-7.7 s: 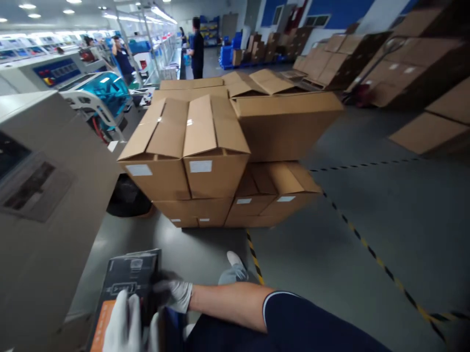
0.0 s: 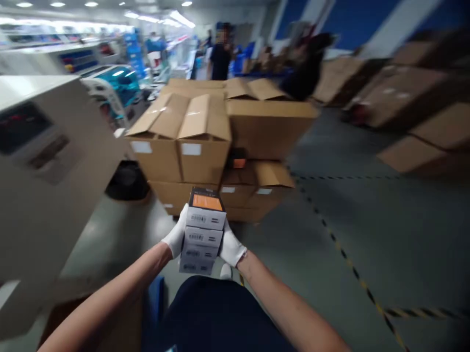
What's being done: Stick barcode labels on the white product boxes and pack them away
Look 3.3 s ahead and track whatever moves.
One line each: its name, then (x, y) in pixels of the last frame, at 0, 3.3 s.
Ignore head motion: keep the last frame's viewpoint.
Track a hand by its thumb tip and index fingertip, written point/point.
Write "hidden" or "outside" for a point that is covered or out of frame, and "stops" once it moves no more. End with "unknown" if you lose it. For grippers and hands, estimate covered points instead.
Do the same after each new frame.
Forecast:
larger stack of black, orange and white product boxes: (202, 231) (279, 169)
left hand: (189, 204)/(206, 216) (275, 170)/(269, 171)
right hand: (221, 214)/(199, 224) (284, 159)/(276, 155)

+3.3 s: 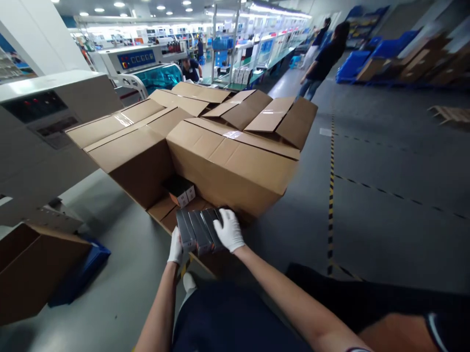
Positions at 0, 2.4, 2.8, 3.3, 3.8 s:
small bunch of black, orange and white product boxes: (180, 190) (183, 196) (165, 200) (172, 190) (172, 189)
larger stack of black, orange and white product boxes: (199, 231) (209, 214) (207, 216) (208, 216) (202, 212)
left hand: (186, 229)/(186, 225) (176, 202)/(195, 195) (154, 197)/(170, 208) (163, 207)/(169, 209) (184, 202)/(185, 199)
right hand: (215, 222)/(220, 211) (224, 222)/(232, 221) (225, 223)/(231, 221) (225, 223)/(232, 221) (217, 219)/(225, 215)

